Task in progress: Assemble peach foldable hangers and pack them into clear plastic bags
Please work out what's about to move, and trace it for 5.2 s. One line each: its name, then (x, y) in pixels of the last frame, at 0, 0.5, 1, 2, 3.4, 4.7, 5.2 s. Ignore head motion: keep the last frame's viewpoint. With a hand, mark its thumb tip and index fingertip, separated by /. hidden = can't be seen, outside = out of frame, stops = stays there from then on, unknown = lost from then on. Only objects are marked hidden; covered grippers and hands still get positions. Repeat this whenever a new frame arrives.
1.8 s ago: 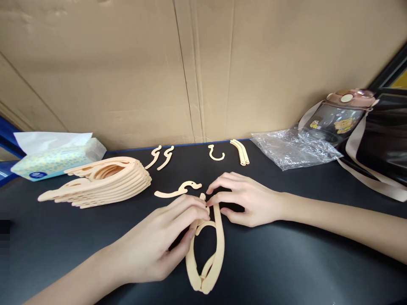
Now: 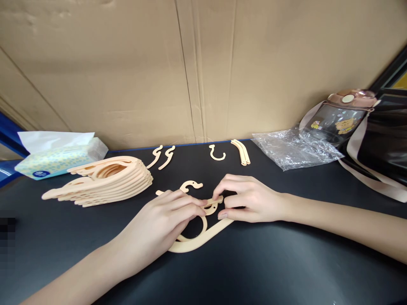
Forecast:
peach foldable hanger: (200, 229) (200, 232) (199, 231) (196, 232) (202, 230) (196, 228) (192, 204)
peach hanger end piece: (182, 187) (182, 187) (182, 187) (183, 189) (226, 184) (218, 187) (225, 195)
left hand: (193, 213)/(204, 220) (192, 212)/(204, 220) (191, 210)/(203, 209) (175, 193)/(176, 194) (200, 236)/(200, 229) (200, 236)/(210, 205) (201, 227)/(218, 214)
right hand: (220, 218)/(228, 217) (222, 234)/(232, 216) (220, 209)/(227, 209) (220, 204)/(224, 206) (227, 187)/(225, 189) (220, 192)/(209, 184) (220, 201)/(210, 194)

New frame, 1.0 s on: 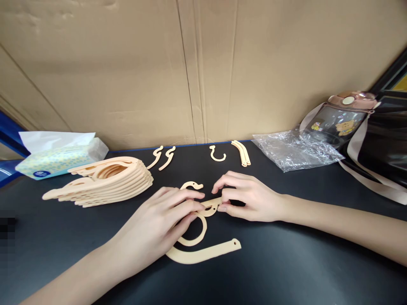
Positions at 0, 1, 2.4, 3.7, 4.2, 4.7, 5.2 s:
peach foldable hanger: (200, 232) (197, 233) (203, 231) (197, 230) (193, 205) (195, 205) (198, 205)
peach hanger end piece: (184, 186) (183, 190) (226, 185) (219, 187) (226, 196) (219, 197) (220, 210)
left hand: (192, 211)/(203, 210) (175, 193)/(177, 195) (201, 237)/(201, 230) (201, 237)/(211, 206) (202, 228)/(218, 215) (200, 221)/(209, 222) (200, 222)/(201, 224)
right hand: (220, 210)/(227, 211) (221, 205)/(224, 208) (228, 188)/(226, 190) (221, 193)/(210, 185) (220, 202)/(211, 195) (225, 199)/(220, 202) (219, 223)/(220, 213)

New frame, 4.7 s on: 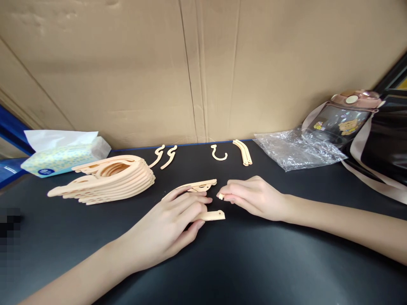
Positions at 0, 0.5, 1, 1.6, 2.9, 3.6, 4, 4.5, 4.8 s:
peach hanger end piece: (221, 196) (222, 208) (223, 199) stops
left hand: (202, 218)/(210, 220) (202, 220)/(203, 222) (201, 216)/(200, 219) (201, 218)/(205, 217) (200, 216)/(209, 205) stops
right hand: (227, 197)/(221, 200) (221, 221)/(222, 211) (221, 212)/(222, 206) (221, 211)/(221, 203) (221, 205)/(222, 203) (220, 206)/(225, 205) stops

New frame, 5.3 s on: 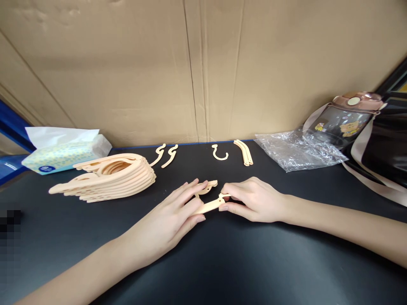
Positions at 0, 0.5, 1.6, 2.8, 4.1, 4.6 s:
peach hanger end piece: (225, 195) (225, 196) (240, 187) (239, 186) (239, 192) (212, 187)
left hand: (201, 216)/(210, 204) (200, 216)/(209, 205) (200, 212)/(213, 198) (200, 214)/(209, 206) (206, 218)/(199, 188) (199, 207)/(200, 185)
right hand: (220, 206)/(228, 204) (221, 206)/(226, 204) (219, 204)/(223, 200) (218, 205)/(224, 201) (231, 205)/(231, 208) (228, 197)/(219, 204)

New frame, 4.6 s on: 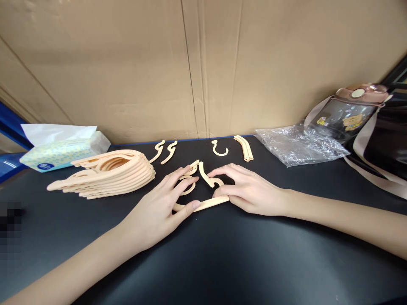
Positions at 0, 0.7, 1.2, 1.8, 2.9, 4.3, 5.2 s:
peach foldable hanger: (196, 195) (196, 199) (195, 201) (193, 197) (196, 198) (212, 212) (204, 199)
peach hanger end piece: (211, 182) (211, 195) (210, 200) hidden hidden hidden hidden
left hand: (198, 202)/(199, 181) (202, 210)/(196, 176) (202, 216)/(197, 174) (202, 216)/(197, 175) (202, 216)/(204, 187) (203, 228)/(208, 182) (203, 217)/(203, 179)
right hand: (227, 192)/(218, 200) (222, 218)/(225, 207) (227, 217)/(221, 210) (230, 201)/(216, 204) (227, 196)/(213, 196) (226, 206)/(205, 196) (223, 197)/(232, 200)

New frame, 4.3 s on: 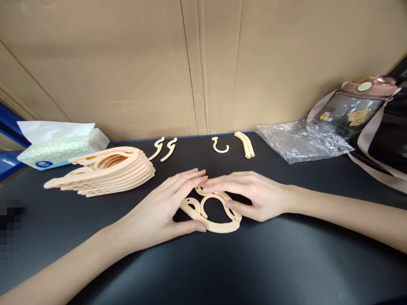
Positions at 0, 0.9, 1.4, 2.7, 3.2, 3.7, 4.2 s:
peach foldable hanger: (213, 209) (204, 197) (205, 197) (204, 196) (202, 192) (160, 158) (89, 152)
left hand: (203, 226)/(209, 179) (204, 214)/(203, 175) (203, 212)/(209, 177) (204, 212)/(206, 173) (198, 203)/(204, 170) (173, 180)/(168, 133) (77, 164)/(92, 138)
right hand: (227, 203)/(205, 193) (224, 194)/(233, 197) (224, 193)/(230, 197) (224, 192)/(229, 196) (225, 177)/(231, 192) (226, 168)/(224, 184) (223, 175)/(223, 188)

